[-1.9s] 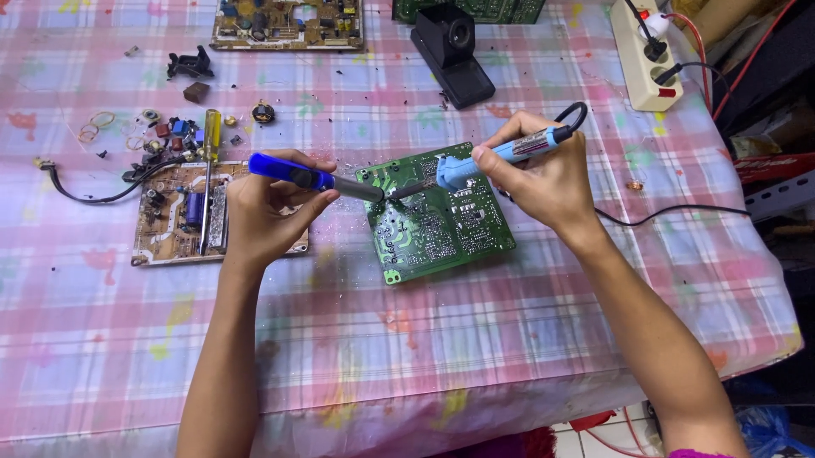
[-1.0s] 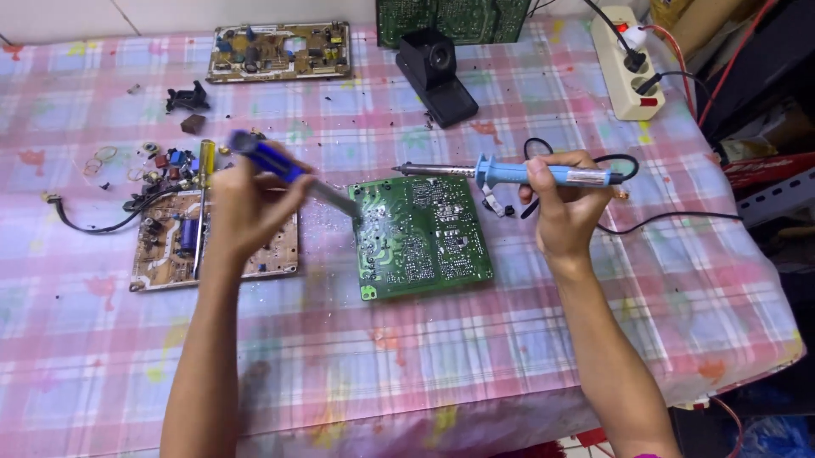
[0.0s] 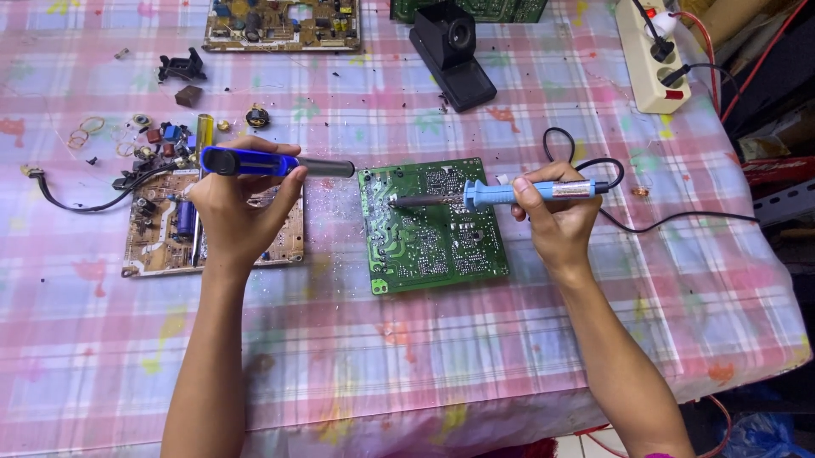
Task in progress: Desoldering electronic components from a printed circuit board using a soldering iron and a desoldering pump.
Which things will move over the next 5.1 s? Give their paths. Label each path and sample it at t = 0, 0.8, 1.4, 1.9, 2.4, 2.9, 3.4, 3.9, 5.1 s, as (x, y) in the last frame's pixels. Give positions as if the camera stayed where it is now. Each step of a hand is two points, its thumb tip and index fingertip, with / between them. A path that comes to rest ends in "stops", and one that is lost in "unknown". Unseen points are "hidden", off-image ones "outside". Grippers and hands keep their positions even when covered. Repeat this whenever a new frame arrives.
light blue soldering iron: (497, 193) (420, 116) (404, 116) (397, 116) (396, 117) (396, 116) (391, 119) (390, 122) (442, 145)
blue desoldering pump: (283, 164) (244, 159) (234, 152) (208, 156) (212, 192) (214, 174) (286, 162) (292, 189) (306, 194)
left hand: (302, 165)/(272, 152) (271, 160)/(233, 141) (258, 151)/(215, 129) (212, 140)/(204, 120) (147, 167)/(219, 209) (212, 157)/(190, 153) (318, 173)/(282, 143) (311, 204)/(286, 177) (326, 208)/(302, 182)
right hand: (514, 176)/(519, 183) (403, 115)/(413, 114) (389, 119)/(400, 113) (382, 125)/(388, 112) (382, 128)/(389, 111) (379, 126)/(391, 107) (371, 132)/(392, 118) (371, 129)/(392, 125) (425, 146)/(436, 144)

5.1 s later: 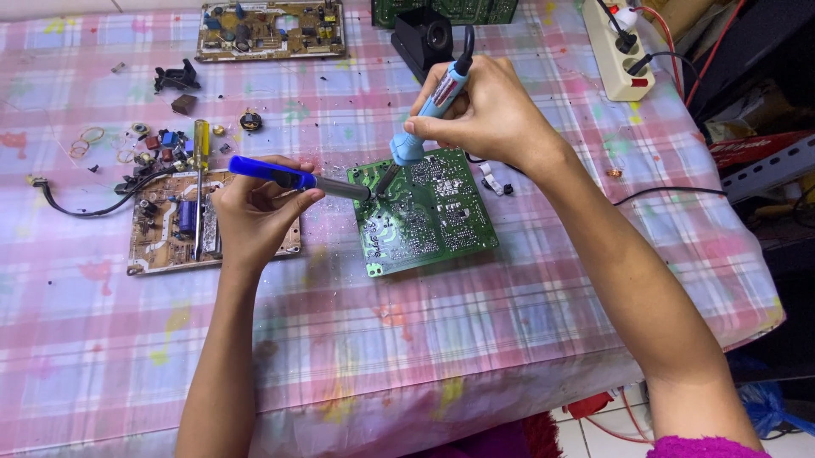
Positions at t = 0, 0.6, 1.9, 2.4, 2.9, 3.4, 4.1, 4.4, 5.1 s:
light blue soldering iron: (423, 125) (521, 123) (494, 161) (477, 171) (477, 171) (476, 171) (509, 154) (535, 142) (478, 175)
blue desoldering pump: (302, 179) (338, 170) (300, 167) (302, 173) (306, 177) (309, 182) (312, 187) (416, 247) (274, 159)
left hand: (321, 192)/(298, 169) (358, 189)/(342, 162) (320, 174)/(298, 155) (318, 172)/(300, 166) (321, 179)/(301, 167) (321, 187)/(305, 172) (334, 192)/(309, 175) (435, 260)/(427, 244) (293, 163)/(268, 149)
right hand: (408, 127)/(418, 124) (545, 107)/(548, 105) (518, 143)/(520, 149) (496, 151)/(499, 156) (496, 152)/(498, 157) (495, 153)/(497, 158) (534, 139)/(534, 147) (570, 130)/(567, 138) (498, 157)/(499, 166)

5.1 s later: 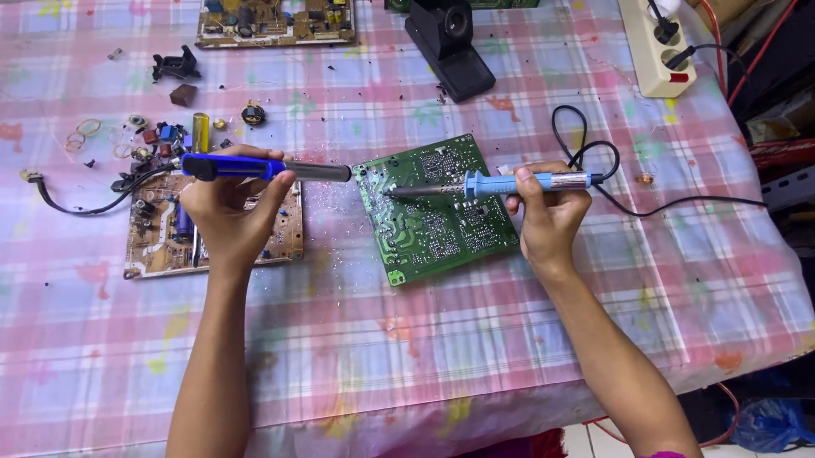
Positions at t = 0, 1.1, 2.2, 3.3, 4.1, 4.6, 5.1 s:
light blue soldering iron: (494, 186) (493, 187) (491, 191) (490, 213) (482, 233) (485, 233) (488, 226)
blue desoldering pump: (270, 168) (202, 195) (281, 176) (303, 186) (303, 195) (313, 201) (319, 203)
left hand: (291, 171)/(263, 156) (173, 179)/(173, 164) (303, 185)/(273, 161) (320, 197)/(292, 169) (324, 201)/(294, 182) (340, 207)/(305, 189) (345, 208)/(311, 191)
right hand: (518, 167)/(518, 176) (523, 171)/(524, 180) (514, 172)/(514, 181) (514, 208)/(516, 208) (493, 234)/(502, 237) (500, 231)/(505, 236) (508, 222)/(507, 227)

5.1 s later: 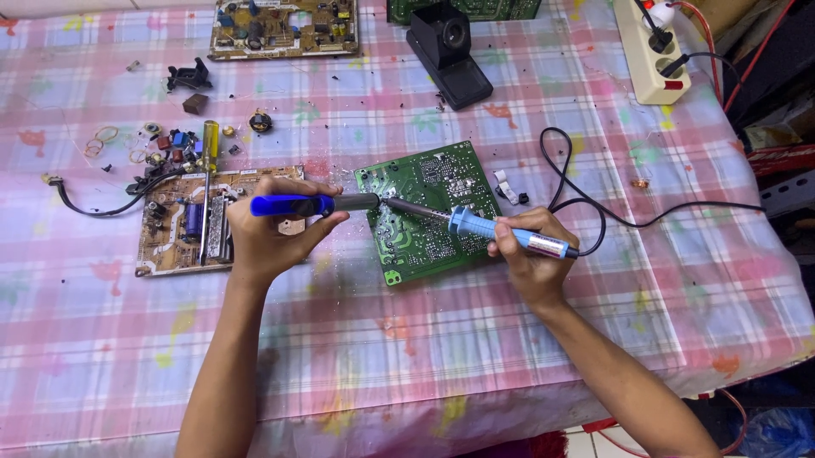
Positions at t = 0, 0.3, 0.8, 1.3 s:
light blue soldering iron: (480, 226) (516, 200) (532, 197) (495, 208)
blue desoldering pump: (318, 204) (343, 193) (334, 143) (225, 185)
left hand: (343, 209)/(311, 192) (366, 199)/(346, 183) (348, 150)/(323, 132) (240, 176)/(234, 162)
right hand: (499, 223)/(499, 228) (543, 197)/(542, 202) (562, 192)/(560, 198) (521, 204)/(520, 207)

